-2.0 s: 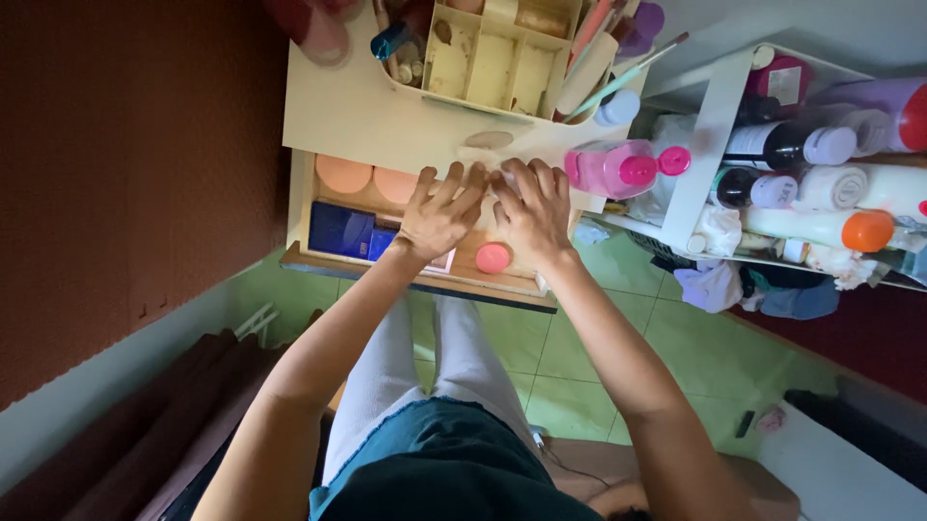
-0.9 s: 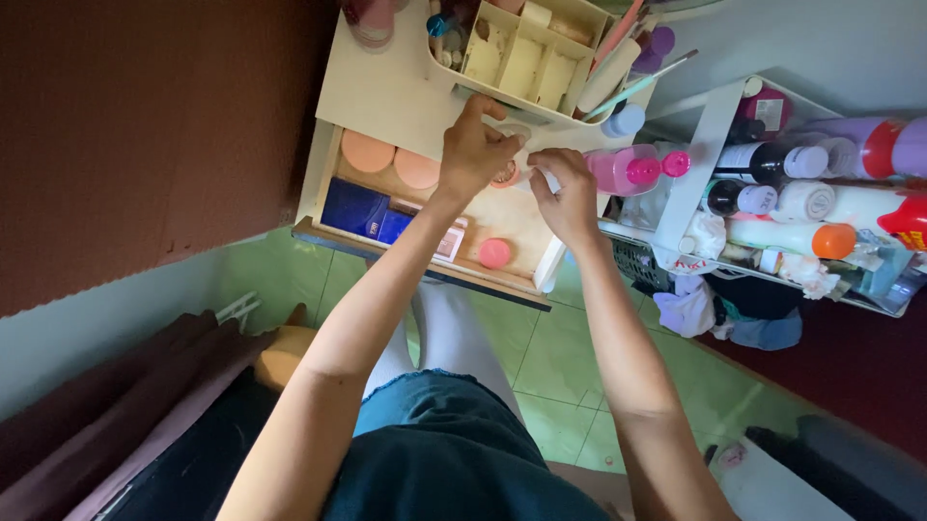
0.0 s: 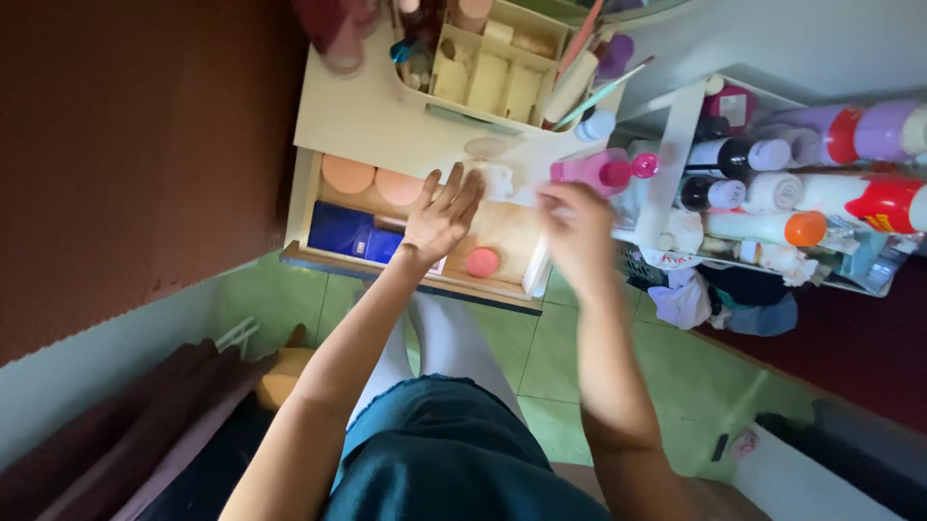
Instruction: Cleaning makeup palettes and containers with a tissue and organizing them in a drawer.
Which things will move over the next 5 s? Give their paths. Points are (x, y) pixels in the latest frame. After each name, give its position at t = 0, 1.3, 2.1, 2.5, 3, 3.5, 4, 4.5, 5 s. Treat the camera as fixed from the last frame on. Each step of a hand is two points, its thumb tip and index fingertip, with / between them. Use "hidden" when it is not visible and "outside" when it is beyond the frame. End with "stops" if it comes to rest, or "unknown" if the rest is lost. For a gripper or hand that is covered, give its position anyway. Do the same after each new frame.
small jar with black lid: hidden hidden (494, 187) (484, 231) (654, 143) (627, 108) (609, 85) stops
small jar with light blue lid: (595, 126) (595, 126) (595, 126) (595, 126) (595, 126) (595, 126) (614, 117) (635, 108) (534, 174)
pink bottle with flip cap: (592, 172) (592, 172) (592, 172) (592, 172) (592, 172) (603, 170) (574, 146) (574, 142) (585, 140)
left hand: (468, 201)/(481, 188) (478, 190)/(476, 165) (449, 185)/(431, 168) (478, 227)/(481, 216) (545, 251)/(547, 213) (598, 196)/(596, 149) (579, 177)/(557, 136) (583, 178)/(559, 134) (459, 169)/(450, 147)
right hand: (534, 203)/(534, 190) (583, 116)/(596, 84) (491, 201)/(499, 185) (483, 247)/(492, 219) (636, 152)/(645, 135) (604, 110)/(622, 105) (608, 126)/(625, 104) (617, 111)/(636, 106) (526, 191)/(544, 154)

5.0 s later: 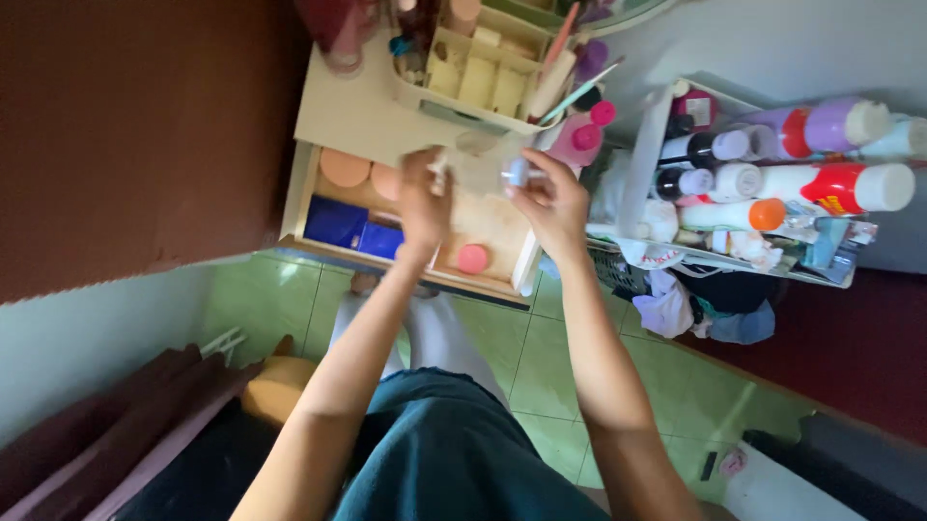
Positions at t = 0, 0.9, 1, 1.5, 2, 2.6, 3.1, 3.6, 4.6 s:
white folded tissue: (468, 172) (444, 173) (442, 173) (446, 178) (445, 186) (437, 262) (467, 301) (478, 291) (430, 251)
round peach compact with clear lid: (471, 166) (459, 176) (458, 175) (460, 180) (461, 188) (454, 259) (470, 294) (485, 301) (434, 248)
small jar with light blue lid: (516, 172) (461, 175) (459, 174) (461, 184) (460, 190) (453, 272) (556, 297) (533, 314) hidden
left hand: (446, 170)/(438, 149) (440, 191)/(432, 163) (443, 196)/(436, 165) (432, 192)/(432, 171) (409, 193)/(424, 187) (417, 204)/(478, 202) (434, 261)/(482, 263) (450, 244)/(498, 255) (397, 218)/(444, 222)
right hand: (508, 188)/(524, 153) (462, 189)/(459, 161) (460, 192)/(459, 159) (453, 199)/(457, 167) (450, 202)/(456, 173) (443, 291)/(448, 247) (581, 319)/(555, 274) (500, 331)/(491, 319) (482, 300)/(491, 284)

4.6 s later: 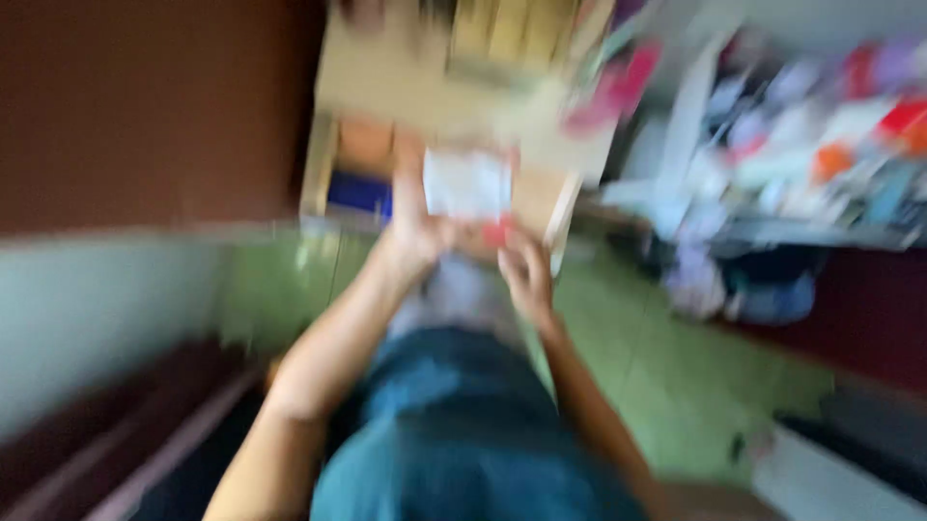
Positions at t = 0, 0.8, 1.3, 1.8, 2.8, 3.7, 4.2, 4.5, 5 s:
white folded tissue: (466, 184) (473, 178) (511, 186) (544, 177) (600, 175) (566, 222) (540, 223) (533, 214) (545, 218)
round peach compact with clear lid: (469, 184) (474, 174) (512, 181) (547, 174) (614, 183) (599, 233) (570, 235) (560, 227) (555, 215)
small jar with light blue lid: hidden hidden hidden hidden (693, 176) (623, 234) (572, 241) (561, 237) (556, 219)
left hand: (435, 147)/(482, 153) (448, 131)/(497, 128) (495, 142)/(532, 144) (523, 132)/(567, 141) (594, 121)/(630, 132) (597, 166)/(611, 179) (559, 142)/(601, 176) (548, 150)/(599, 119) (547, 171)/(564, 100)
right hand: (508, 260)/(517, 244) (598, 96)/(608, 76) (604, 198)/(608, 188) (590, 187)/(599, 177) (693, 192)/(711, 125) (630, 269)/(606, 201) (588, 270)/(559, 220) (573, 264)/(561, 218) (532, 242)/(561, 202)

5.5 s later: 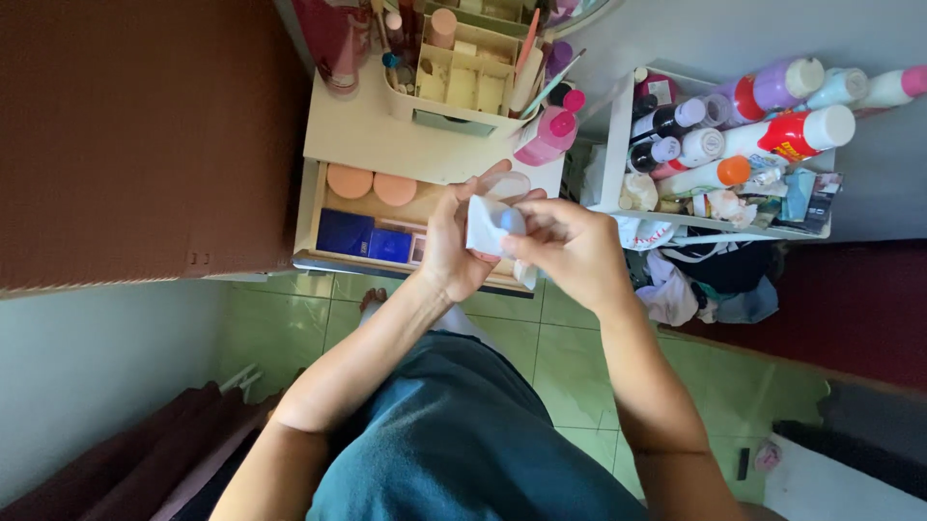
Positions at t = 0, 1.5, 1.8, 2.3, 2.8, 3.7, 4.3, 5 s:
white folded tissue: (488, 227) (542, 218) (581, 214) (508, 183) (498, 192) (430, 166) (427, 175) (423, 179)
round peach compact with clear lid: (494, 234) (507, 238) (494, 224) (428, 186) (441, 177) stops
small jar with light blue lid: (508, 221) (591, 210) (639, 209) (527, 195) (514, 205) (453, 169) (436, 171) (436, 177)
left hand: (476, 180)/(510, 162) (490, 179)/(522, 188) (478, 166)/(533, 166) (409, 157)/(421, 156) (451, 197)/(420, 143) (420, 178)/(405, 169) (418, 184)/(406, 169) (431, 193)/(418, 174)
right hand: (501, 247)/(514, 209) (565, 223)/(566, 222) (611, 207)/(614, 208) (529, 169)/(527, 174) (517, 184)/(513, 183) (438, 185)/(431, 162) (434, 185)/(428, 159) (432, 194)/(429, 174)

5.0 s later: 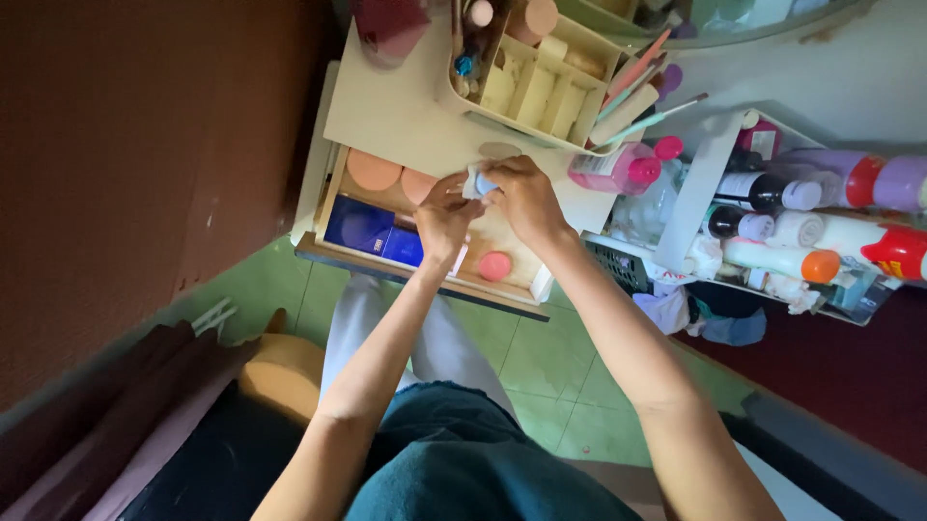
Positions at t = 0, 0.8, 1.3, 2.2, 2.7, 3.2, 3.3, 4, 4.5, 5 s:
left hand: (478, 202)/(467, 175) (483, 213)/(465, 159) (487, 206)/(479, 159) stops
right hand: (478, 201)/(480, 176) (484, 197)/(482, 168) (479, 195)/(485, 167) (481, 191)/(494, 171) (487, 195)/(494, 171) (493, 194)/(495, 181) (498, 193)/(499, 183) (482, 197)/(497, 164) (486, 197)/(489, 171) (488, 200)/(490, 179)

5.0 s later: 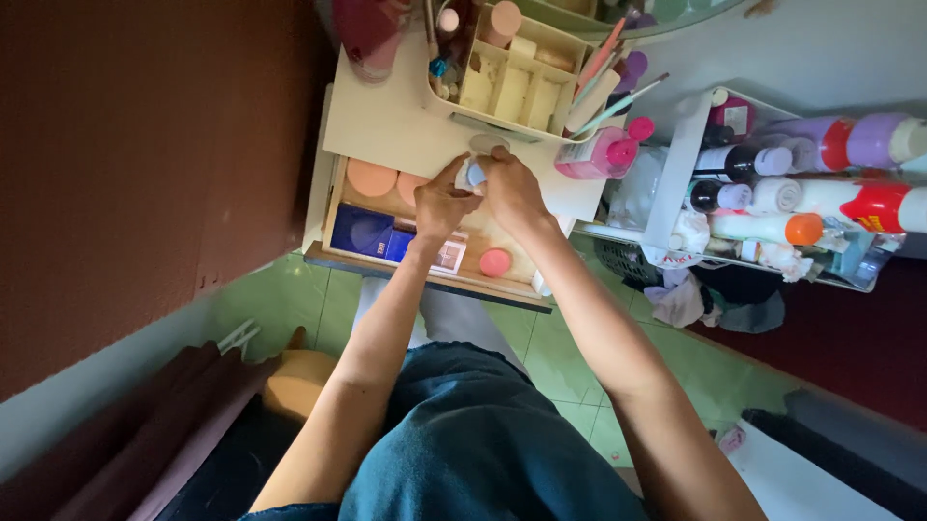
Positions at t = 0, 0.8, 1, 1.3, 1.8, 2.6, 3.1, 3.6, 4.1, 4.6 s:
white folded tissue: (462, 175) (459, 175) (461, 174) (464, 175) (472, 171) (483, 164) (485, 150) (499, 121) (490, 144) (486, 161)
round peach compact with clear lid: (477, 174) (474, 172) (474, 171) (477, 174) (484, 172) (484, 155) stops
small jar with light blue lid: (477, 174) (472, 173) (474, 171) (478, 173) (484, 173) (514, 164) (561, 195) (561, 196) (559, 190) (526, 184)
left hand: (476, 197)/(467, 153) (471, 200)/(464, 155) (476, 197)/(468, 157) (477, 196)/(471, 153) (475, 197)/(472, 156) (483, 198)/(459, 143) (465, 161)/(470, 151) (470, 130)/(473, 116) (467, 154)/(474, 138) (474, 183)/(464, 110)
right hand: (476, 189)/(477, 169) (468, 191)/(472, 164) (472, 188)/(480, 163) (471, 188)/(476, 164) (475, 183)/(484, 159) (505, 178)/(525, 148) (584, 204)/(552, 186) (581, 207)/(554, 193) (576, 199)/(554, 186) (503, 171)/(517, 157)

